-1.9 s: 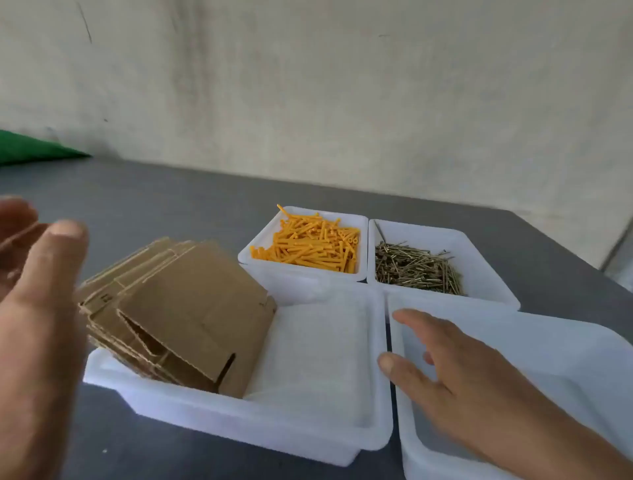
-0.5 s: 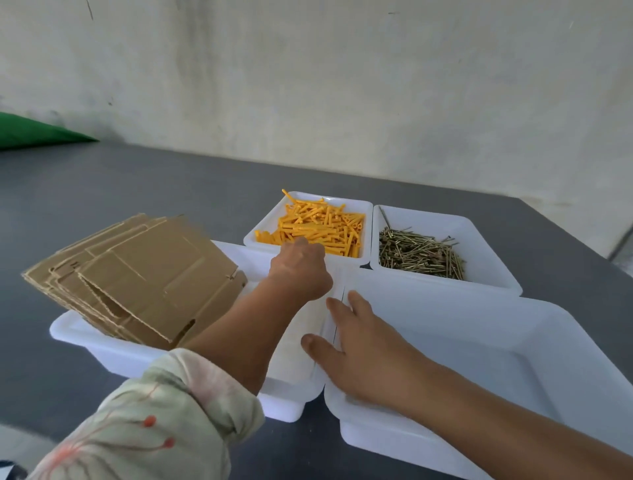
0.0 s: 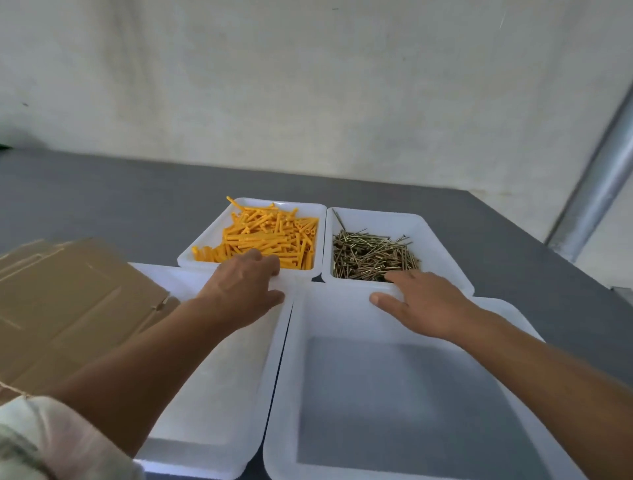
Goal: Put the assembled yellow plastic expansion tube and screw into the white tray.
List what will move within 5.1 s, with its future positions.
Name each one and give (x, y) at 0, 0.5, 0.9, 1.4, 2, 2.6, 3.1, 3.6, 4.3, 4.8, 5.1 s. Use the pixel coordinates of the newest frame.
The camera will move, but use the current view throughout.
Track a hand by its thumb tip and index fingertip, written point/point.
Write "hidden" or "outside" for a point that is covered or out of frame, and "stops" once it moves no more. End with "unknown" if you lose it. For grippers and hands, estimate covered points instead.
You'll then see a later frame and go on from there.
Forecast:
large white plastic tray: (413, 386) (414, 381) (412, 380) (409, 380) (406, 375) (409, 374) (413, 375) (415, 385) (401, 377) stops
left hand: (284, 291)/(276, 271) (286, 284)/(277, 273) (285, 279)/(286, 261) (282, 280)/(285, 263) (281, 280)/(283, 264) (284, 282)/(285, 264) (287, 295)/(288, 257) (287, 295)/(289, 256) (278, 261)/(280, 263) (251, 253)/(249, 247) (261, 253)/(257, 247)
right hand: (372, 293)/(383, 277) (370, 288)/(376, 290) (371, 290)/(384, 292) (368, 289)/(381, 288) (367, 286)/(380, 288) (368, 287)/(380, 289) (369, 287)/(379, 288) (368, 285)/(384, 290) (368, 283)/(383, 290) (367, 250)/(381, 267) (354, 246)/(350, 242)

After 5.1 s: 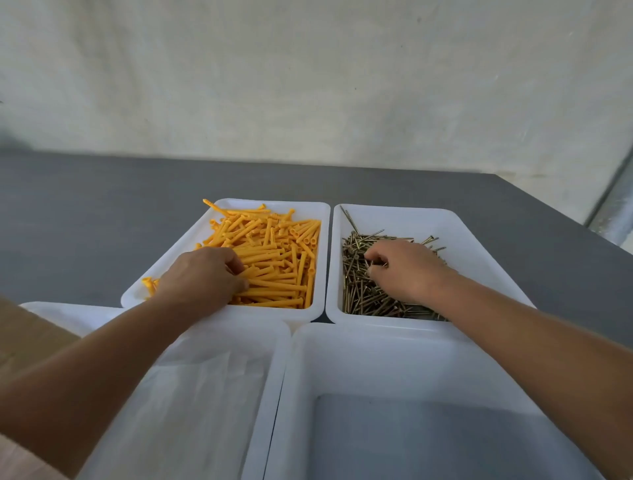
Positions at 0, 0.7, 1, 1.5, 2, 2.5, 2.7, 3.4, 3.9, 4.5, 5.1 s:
yellow plastic expansion tube: hidden hidden hidden (231, 251) (228, 182) (328, 306) (331, 315) (334, 335) (354, 344) (361, 350) (369, 387)
long metal screw: hidden hidden hidden (391, 246) (412, 241) (416, 248) (437, 262) (410, 283) (415, 299) (395, 325) (393, 385)
left hand: (246, 277)/(240, 270) (258, 266)/(246, 271) (252, 257)/(244, 269) (241, 247)/(238, 260) (233, 164)/(240, 172) (336, 270)/(364, 256) (341, 284)/(366, 265) (351, 311)/(384, 294) (374, 330)/(390, 317) (382, 341)/(391, 321) (343, 286)/(353, 280)
right hand: (371, 263)/(365, 255) (376, 269)/(370, 275) (364, 263)/(354, 240) (395, 255)/(371, 222) (423, 258)/(413, 249) (429, 277)/(423, 270) (437, 264)/(433, 268) (434, 276)/(412, 280) (425, 286)/(406, 289) (398, 327)/(373, 316) (401, 379)/(402, 383)

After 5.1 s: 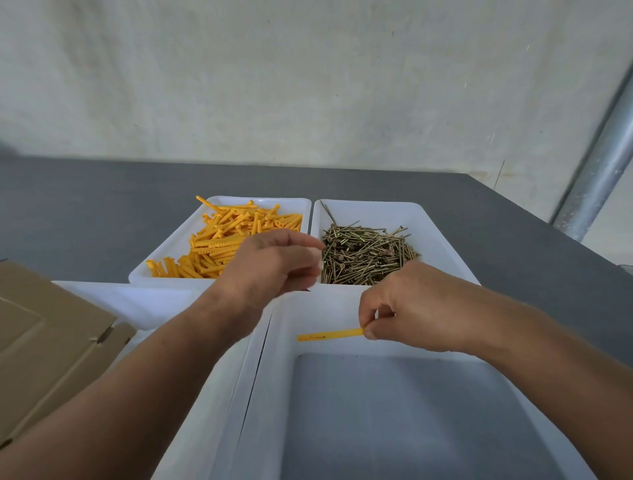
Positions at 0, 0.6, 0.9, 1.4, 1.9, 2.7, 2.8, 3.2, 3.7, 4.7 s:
yellow plastic expansion tube: (337, 335) (339, 394) stops
long metal screw: (356, 333) (356, 394) (355, 398) stops
yellow plastic expansion tube: hidden hidden hidden hidden hidden (266, 271) (267, 265) (255, 223) (314, 263) (318, 291)
long metal screw: hidden hidden hidden hidden hidden hidden hidden (384, 262) (370, 260) (377, 245)
left hand: (315, 255)/(322, 249) (239, 248)/(251, 243) (238, 259)/(251, 252) (248, 256)/(255, 248) (249, 269)/(260, 257) (275, 269)/(261, 273) (278, 264)/(263, 268) (265, 221)/(266, 233) (321, 244)/(341, 237) (334, 278)/(350, 260)
right hand: (361, 325)/(362, 329) (365, 390)/(366, 393) (356, 399)/(361, 393) (363, 269)/(372, 284) (350, 271)/(336, 251) (368, 272)/(364, 278) (365, 269)/(363, 274) (382, 259)/(374, 258) (395, 248)/(387, 239) (404, 228)/(397, 220)

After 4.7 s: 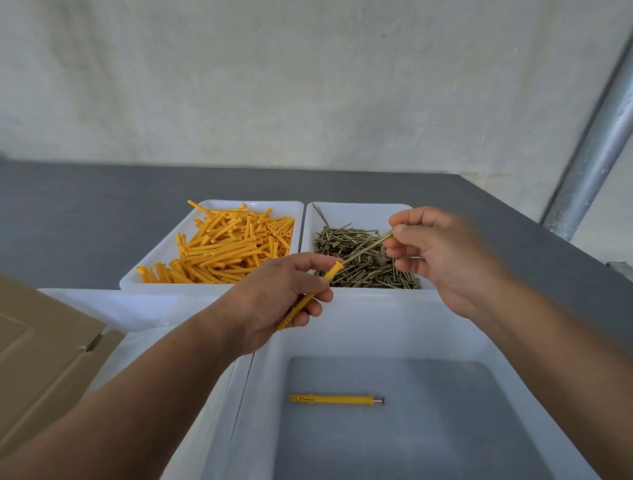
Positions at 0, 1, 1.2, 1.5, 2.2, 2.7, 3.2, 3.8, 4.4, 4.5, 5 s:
yellow plastic expansion tube: (310, 295) (327, 303) (330, 311) (334, 347) (328, 391) stops
long metal screw: (368, 247) (355, 290) (351, 304) (354, 341) (349, 389) (345, 393) stops
yellow plastic expansion tube: hidden hidden hidden hidden hidden hidden hidden hidden hidden (259, 243) (282, 240)
left hand: (325, 282)/(341, 264) (339, 302)/(349, 283) (343, 311)/(351, 288) (324, 275)/(331, 261) (272, 254)/(276, 253) (278, 262)/(258, 300) (278, 265)/(255, 301) (278, 263)/(260, 281) (254, 251)/(260, 240) (250, 243)/(261, 232) (274, 231)/(280, 234)
right hand: (394, 231)/(387, 223) (364, 279)/(342, 278) (358, 301)/(344, 299) (366, 335)/(357, 338) (376, 373)/(358, 386) (353, 328)/(352, 339) (370, 270)/(380, 278) (368, 265)/(349, 258) (382, 278)/(348, 261) (380, 279)/(348, 258) (378, 270)/(346, 250)

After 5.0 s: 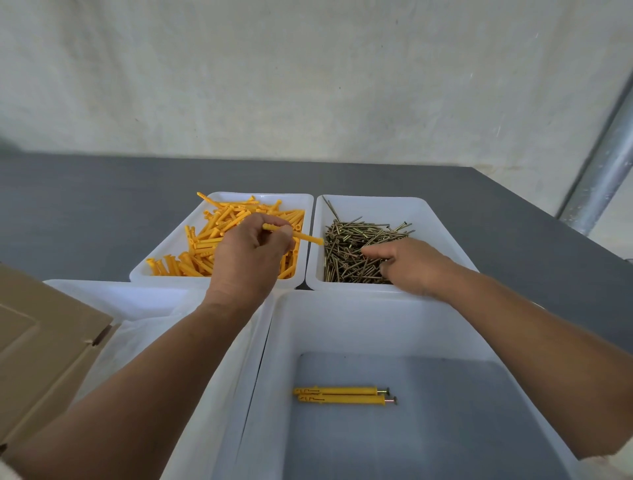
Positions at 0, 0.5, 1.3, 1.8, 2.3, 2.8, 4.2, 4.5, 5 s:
yellow plastic expansion tube: (293, 234) (315, 255) (311, 255) (305, 251) (305, 252) (326, 264) (339, 384) stops
long metal screw: hidden hidden (382, 258) (376, 261) (368, 281) (350, 279) (358, 383) stops
left hand: (284, 225)/(291, 228) (311, 230)/(294, 258) (301, 231)/(304, 248) (294, 230)/(299, 245) (295, 231)/(298, 245) (318, 239)/(315, 252) (327, 254)/(323, 264) stops
right hand: (390, 265)/(357, 244) (384, 270)/(355, 248) (377, 263)/(369, 209) (372, 263)/(359, 264) (368, 283)/(355, 286) (361, 286)/(356, 287) (361, 373)/(358, 373) (361, 383)/(353, 378) (353, 389)/(343, 376)

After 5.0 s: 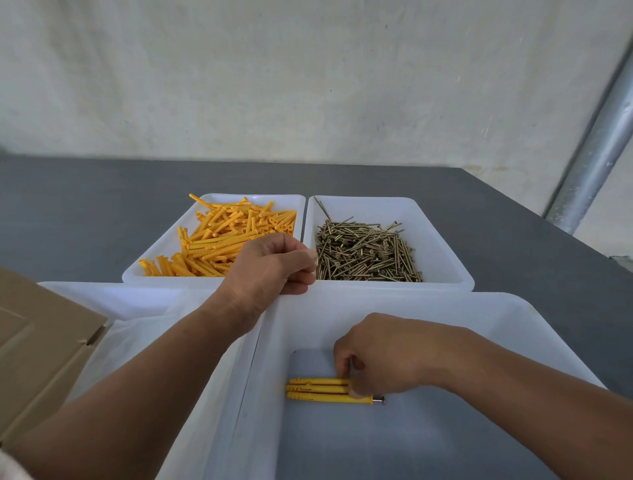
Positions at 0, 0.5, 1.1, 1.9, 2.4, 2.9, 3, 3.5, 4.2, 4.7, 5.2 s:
yellow plastic expansion tube: hidden hidden hidden hidden hidden hidden hidden (292, 246) (297, 260) (303, 267) (306, 275)
long metal screw: hidden hidden hidden (380, 267) (370, 270) (368, 270) (368, 270) (363, 271) (356, 247) (357, 252) (363, 260)
left hand: (313, 252)/(312, 259) (264, 253)/(278, 242) (246, 261)/(265, 238) (257, 260)/(260, 259) (255, 266)/(257, 269) (249, 245)/(256, 251) (243, 235)/(257, 246) (288, 235)/(291, 233) (294, 265)/(316, 243) (300, 269)/(325, 252) (309, 270)/(331, 262)
right hand: (344, 383)/(335, 371) (367, 252)/(357, 259) (366, 275)/(370, 281) (402, 263)/(395, 272) (397, 263)/(391, 273) (399, 262)/(393, 275) (399, 263)/(393, 275) (395, 266)/(387, 278) (386, 252)/(381, 256) stops

